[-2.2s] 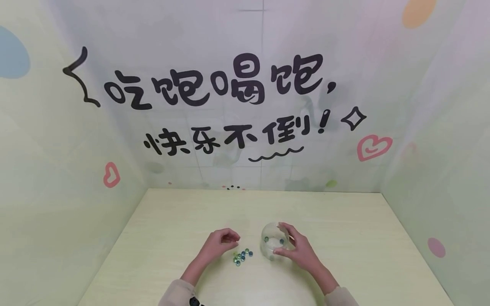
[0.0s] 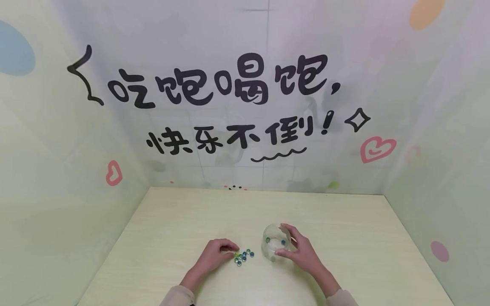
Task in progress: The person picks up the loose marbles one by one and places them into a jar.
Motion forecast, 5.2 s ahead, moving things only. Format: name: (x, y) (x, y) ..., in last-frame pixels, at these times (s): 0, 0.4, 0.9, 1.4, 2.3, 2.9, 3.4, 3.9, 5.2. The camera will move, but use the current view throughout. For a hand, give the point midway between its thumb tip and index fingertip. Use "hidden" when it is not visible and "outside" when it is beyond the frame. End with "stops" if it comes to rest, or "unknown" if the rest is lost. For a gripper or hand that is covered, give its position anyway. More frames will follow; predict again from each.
pale yellow-green glass marble: (237, 255) (237, 255) (237, 254) (236, 250) (242, 246) (246, 246) (251, 244) (255, 241) (269, 237)
left hand: (231, 252) (230, 252) (231, 252) (230, 249) (234, 245) (240, 244) (245, 242) (250, 239) (263, 234)

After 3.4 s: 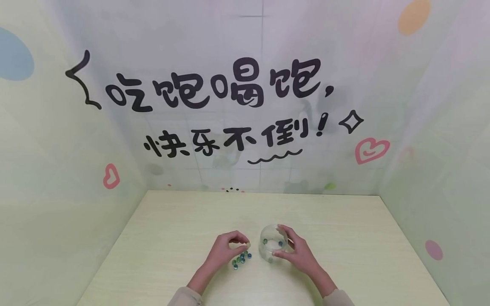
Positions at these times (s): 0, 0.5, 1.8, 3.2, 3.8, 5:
pale yellow-green glass marble: (248, 245) (252, 242) (266, 237) hidden hidden hidden
left hand: (242, 243) (247, 240) (260, 235) (238, 235) (231, 243) (224, 255)

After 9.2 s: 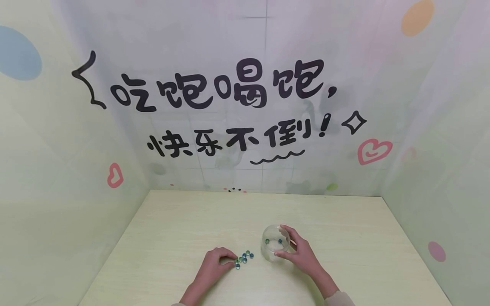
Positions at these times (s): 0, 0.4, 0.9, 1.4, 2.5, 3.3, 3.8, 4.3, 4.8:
green glass marble: (237, 262) (236, 262) (237, 262) (237, 261) (235, 257) (238, 252) (239, 250) (241, 248) (244, 247)
left hand: (230, 261) (231, 260) (231, 261) (231, 260) (229, 256) (231, 250) (233, 248) (235, 246) (238, 246)

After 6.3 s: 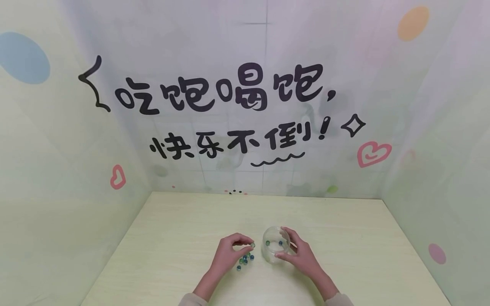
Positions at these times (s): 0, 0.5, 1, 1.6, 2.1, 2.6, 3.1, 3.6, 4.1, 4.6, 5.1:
green glass marble: (253, 246) (256, 245) (258, 243) (261, 242) (265, 242) (267, 241) (269, 241) (271, 240) hidden hidden hidden
left hand: (247, 243) (249, 242) (252, 241) (255, 240) (257, 240) (261, 239) stops

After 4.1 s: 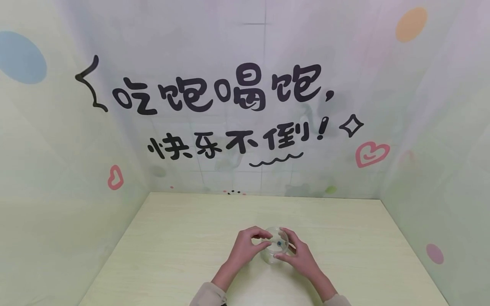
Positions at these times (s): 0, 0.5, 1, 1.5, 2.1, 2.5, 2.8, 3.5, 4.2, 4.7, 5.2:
left hand: (264, 239) (263, 239) (261, 238) (258, 240) (252, 243) (247, 244) (243, 246) (237, 251) (234, 259) (232, 264) (231, 267)

